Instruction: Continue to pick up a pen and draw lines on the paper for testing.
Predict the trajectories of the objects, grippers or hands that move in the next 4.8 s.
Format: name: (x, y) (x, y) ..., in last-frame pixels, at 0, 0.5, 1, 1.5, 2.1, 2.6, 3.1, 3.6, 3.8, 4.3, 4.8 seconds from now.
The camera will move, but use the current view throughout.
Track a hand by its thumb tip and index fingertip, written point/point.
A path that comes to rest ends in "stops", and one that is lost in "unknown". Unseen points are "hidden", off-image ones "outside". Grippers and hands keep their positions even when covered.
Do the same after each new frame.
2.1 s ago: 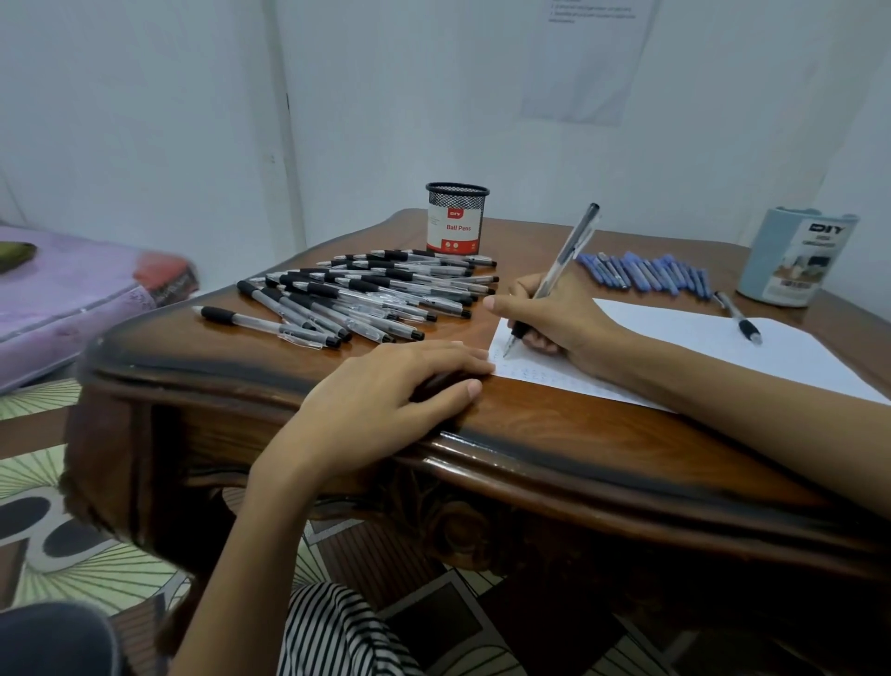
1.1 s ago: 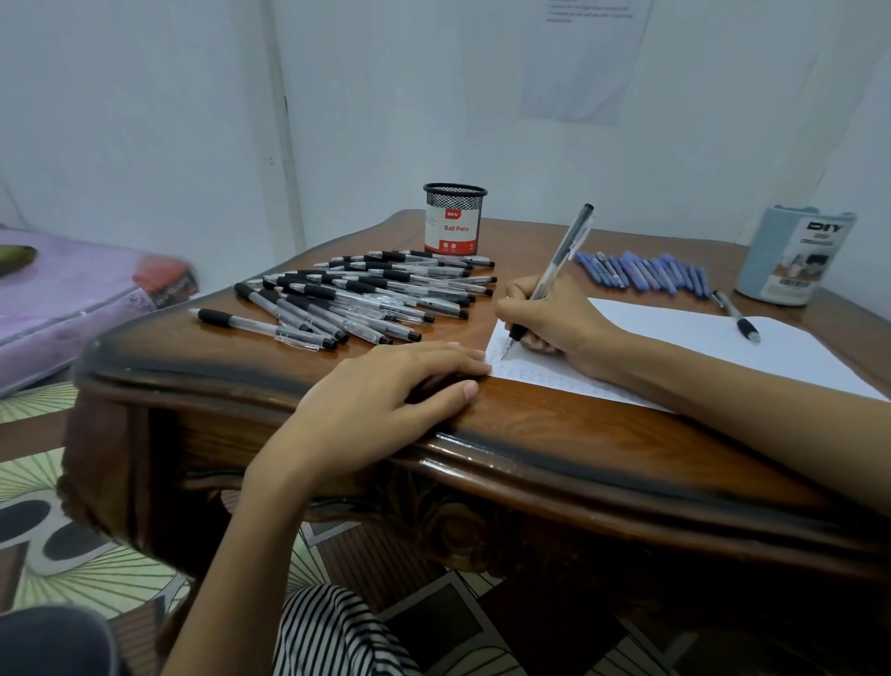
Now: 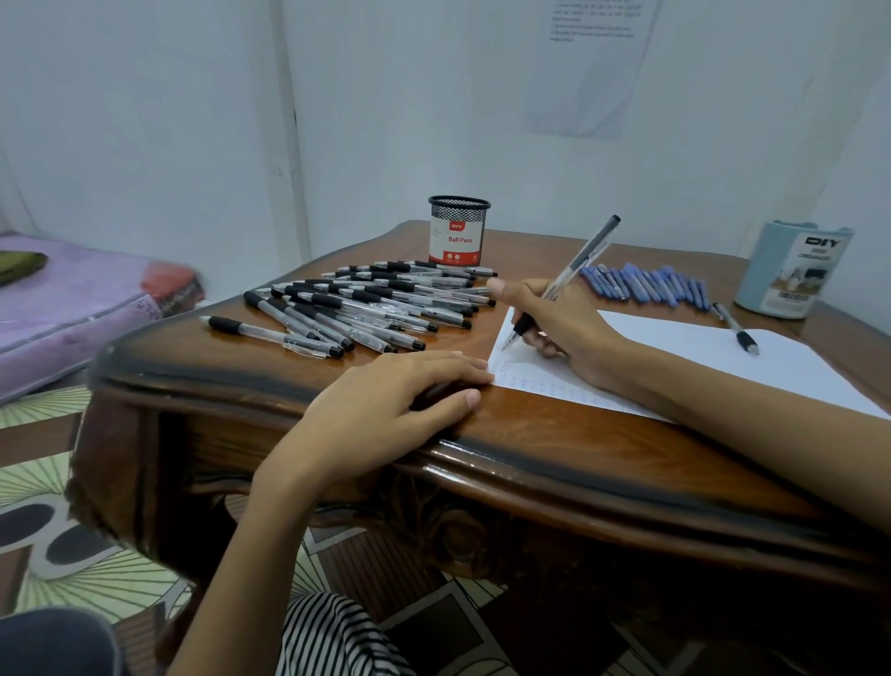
clear pen with black grip: (562, 280) (562, 280) (559, 284) (753, 322) (726, 321) stops
clear pen with black grip: hidden hidden hidden hidden hidden hidden (544, 245) (612, 301) (601, 298) (551, 260) (574, 278)
left hand: (480, 388)/(503, 370) (479, 388)/(504, 370) (481, 390)/(507, 371) (494, 401)/(510, 376) (486, 396)/(511, 374) (479, 391)/(503, 370) stops
right hand: (488, 281)/(522, 318) (534, 258)/(521, 282) (526, 267)/(507, 308) (681, 301)/(715, 312) (646, 288)/(652, 290) (492, 288)/(487, 284) (579, 213)/(578, 214) (561, 234)/(582, 232) (550, 245)/(557, 246) (555, 238)/(542, 260) (486, 288)/(509, 332)

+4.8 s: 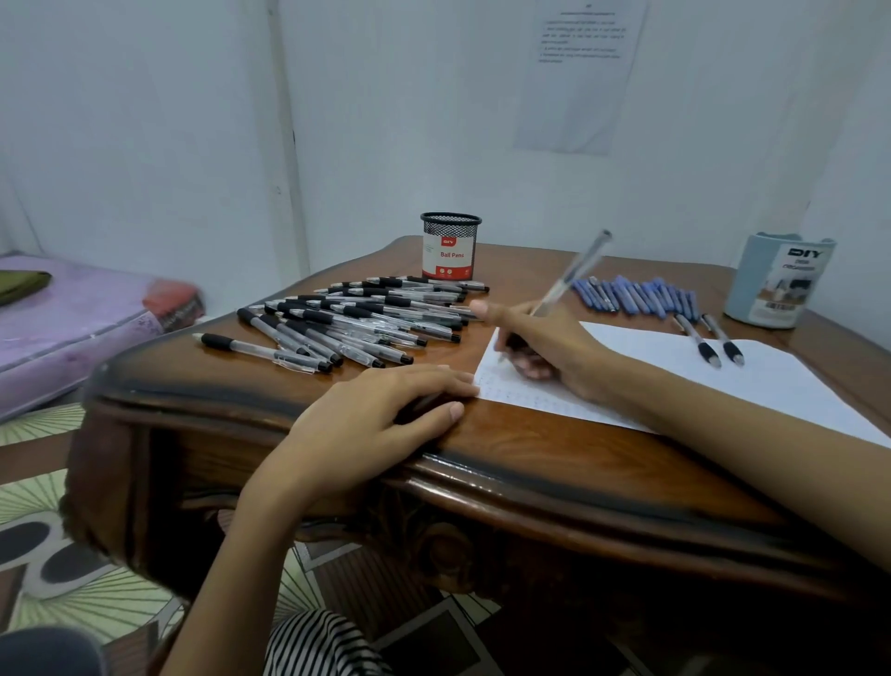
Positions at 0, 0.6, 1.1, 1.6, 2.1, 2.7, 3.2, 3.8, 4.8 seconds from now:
clear pen with black grip: (555, 293) (523, 301) (530, 295) (527, 295) (529, 293) (543, 310) (573, 311) (694, 344) hidden
right hand: (470, 303)/(494, 347) (461, 330)/(501, 347) (474, 326)/(500, 345) (477, 328)/(500, 346) (478, 326)/(501, 346) (517, 256)/(498, 265) (537, 274)/(532, 293) (678, 317)/(691, 323) (559, 196)/(563, 208)

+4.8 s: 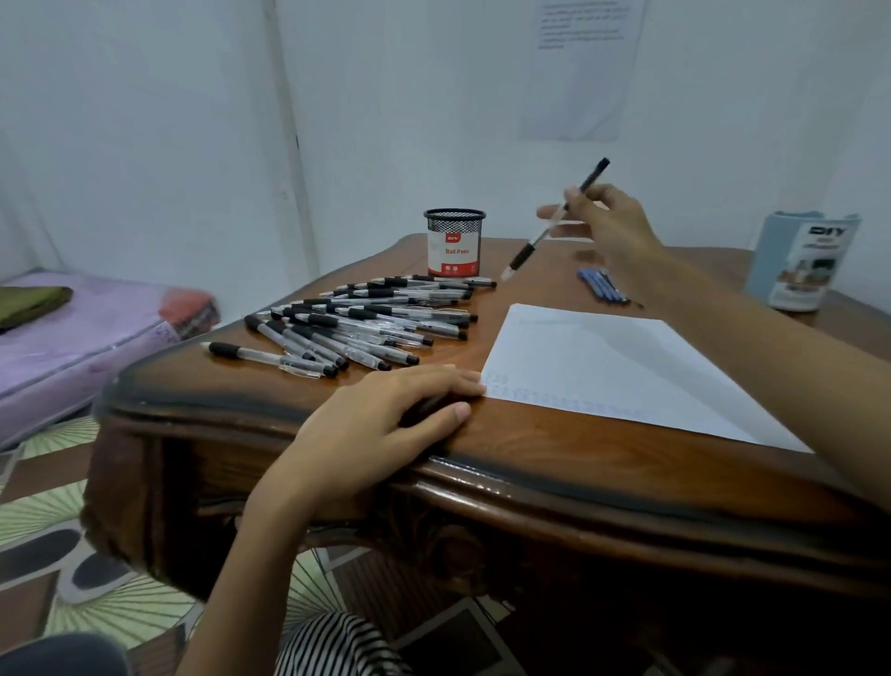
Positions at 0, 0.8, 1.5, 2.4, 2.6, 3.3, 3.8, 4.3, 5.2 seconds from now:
clear pen with black grip: (555, 219) (565, 279) (546, 303) (553, 300) (554, 298) (552, 293) (568, 293) (558, 308) (653, 319)
right hand: (564, 185)/(568, 197) (536, 268)/(551, 253) (493, 311)/(533, 336) (502, 321)/(526, 337) (506, 321)/(528, 337) (498, 312)/(526, 334) (545, 231)/(513, 282) (518, 266)/(497, 287) (637, 312)/(642, 312)

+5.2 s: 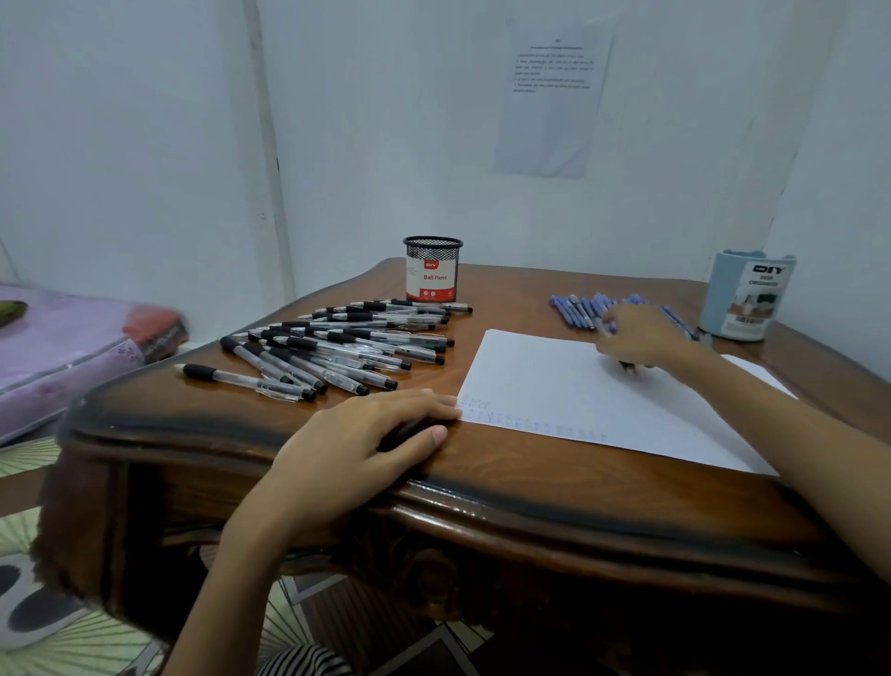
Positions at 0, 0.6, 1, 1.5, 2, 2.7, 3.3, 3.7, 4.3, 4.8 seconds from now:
clear pen with black grip: (617, 346) (674, 354) hidden hidden hidden hidden hidden hidden (666, 355) (666, 355)
clear pen with black grip: (433, 304) (433, 304) (433, 304) (433, 304) (430, 300) (574, 298) (580, 321) (547, 315) (514, 329) (519, 330)
left hand: (449, 433)/(481, 410) (445, 430)/(478, 408) (450, 429)/(476, 406) (446, 428)/(466, 407) (445, 425)/(466, 407) (466, 374)/(483, 363) (459, 369)/(480, 355) stops
right hand: (603, 339)/(607, 340) (657, 339)/(664, 333) (499, 313)/(489, 293) (464, 316)/(447, 287) (460, 314)/(460, 302) (569, 274)/(568, 295) (538, 304)/(543, 289) (528, 300)/(521, 308) (461, 329)/(493, 363) (476, 345)/(499, 366)

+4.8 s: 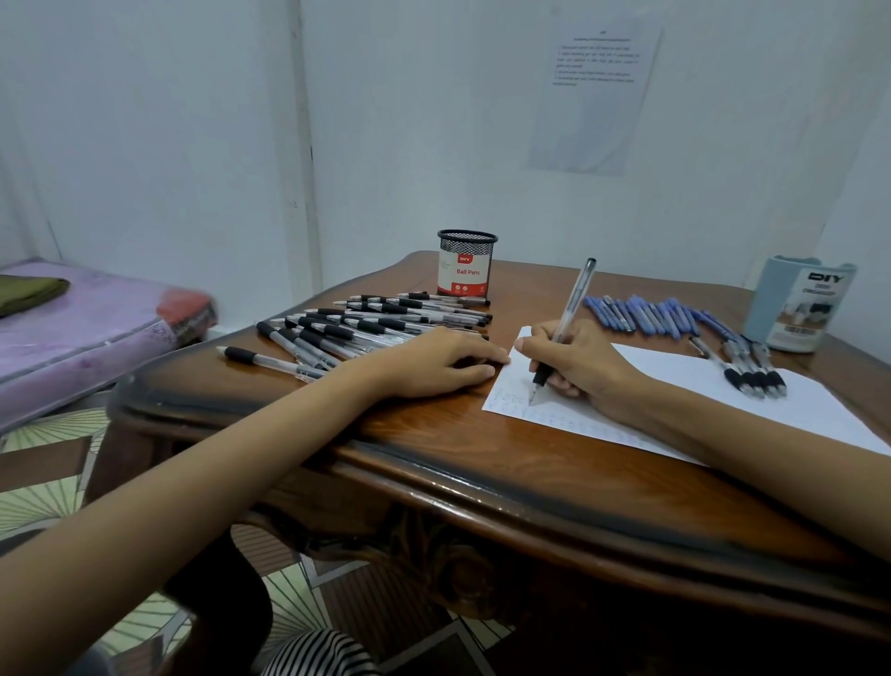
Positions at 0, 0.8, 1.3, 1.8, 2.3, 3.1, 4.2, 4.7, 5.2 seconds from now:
clear pen with black grip: (562, 329) (567, 322) (575, 312) (573, 328) (575, 319) (696, 357) stops
clear pen with black grip: hidden hidden hidden hidden hidden hidden (585, 278) (599, 339) (594, 324)
left hand: (495, 368)/(514, 354) (495, 367)/(514, 353) (495, 368)/(513, 353) (494, 368)/(512, 353) (495, 365)/(515, 351) (494, 366)/(516, 353) (418, 320)/(416, 305) (420, 317)/(421, 300) (422, 321)/(428, 308)
right hand: (514, 341)/(539, 364) (522, 340)/(541, 359) (534, 289)/(547, 348) (545, 292)/(532, 312) (550, 272)/(540, 316) (663, 326)/(681, 332) (607, 241)/(602, 256) (579, 308)/(579, 291) (563, 319)/(587, 313)

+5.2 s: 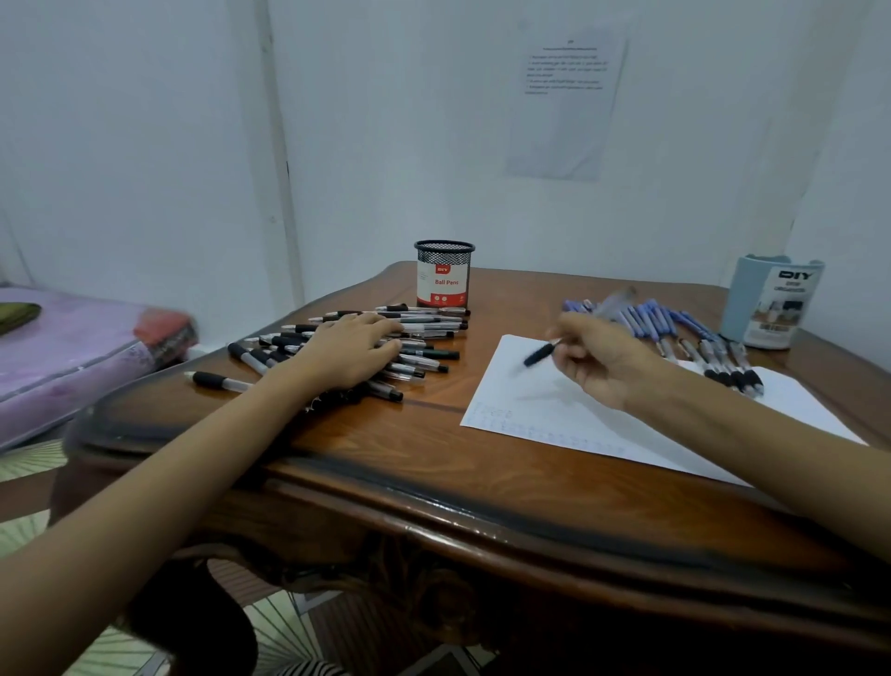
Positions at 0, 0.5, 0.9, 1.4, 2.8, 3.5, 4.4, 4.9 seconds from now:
clear pen with black grip: (571, 332) (565, 332) (555, 334) (555, 335) (580, 335) (619, 358) hidden hidden
clear pen with black grip: hidden hidden hidden hidden hidden hidden (418, 318) (437, 286)
right hand: (540, 328)/(563, 321) (498, 337)/(513, 367) (495, 353)/(534, 377) (498, 355)/(524, 383) (537, 283)/(543, 315) (580, 323)/(590, 338) (450, 327)/(443, 315) (469, 277)/(467, 282)

